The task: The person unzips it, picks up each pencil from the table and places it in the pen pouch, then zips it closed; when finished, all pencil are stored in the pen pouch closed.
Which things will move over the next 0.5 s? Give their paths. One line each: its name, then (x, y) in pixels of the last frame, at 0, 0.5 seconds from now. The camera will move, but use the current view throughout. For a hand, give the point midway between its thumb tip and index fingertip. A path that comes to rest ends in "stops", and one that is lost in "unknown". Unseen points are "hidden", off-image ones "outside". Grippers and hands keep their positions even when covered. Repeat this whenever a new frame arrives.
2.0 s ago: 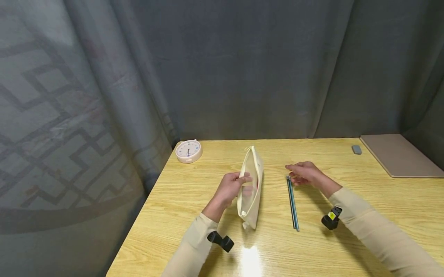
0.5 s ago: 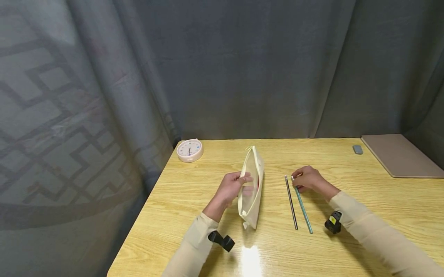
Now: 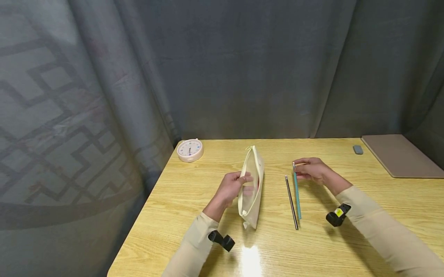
light blue pencil: (298, 192) (287, 180)
right hand: (298, 167) (288, 155)

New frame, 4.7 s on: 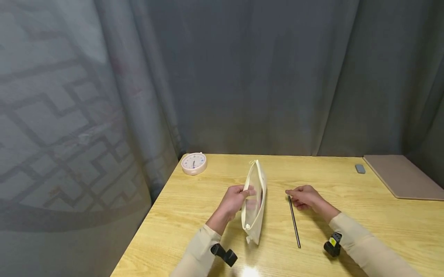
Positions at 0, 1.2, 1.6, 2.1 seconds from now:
black pencil: (294, 221) (296, 211) (294, 198) (277, 188)
right hand: (292, 196) (298, 191) (297, 179) (279, 166)

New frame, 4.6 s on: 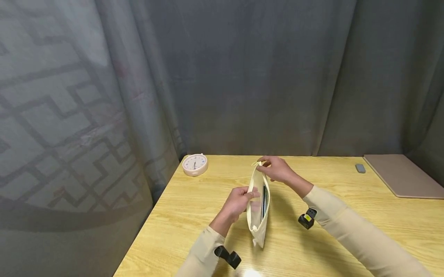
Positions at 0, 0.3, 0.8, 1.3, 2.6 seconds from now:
cream mesh pen pouch: (259, 205) (263, 206) (275, 214) (274, 215) (275, 199)
left hand: (261, 194) (264, 196) (253, 176) stops
right hand: (261, 165) (260, 166) (255, 172) (253, 178) (263, 175)

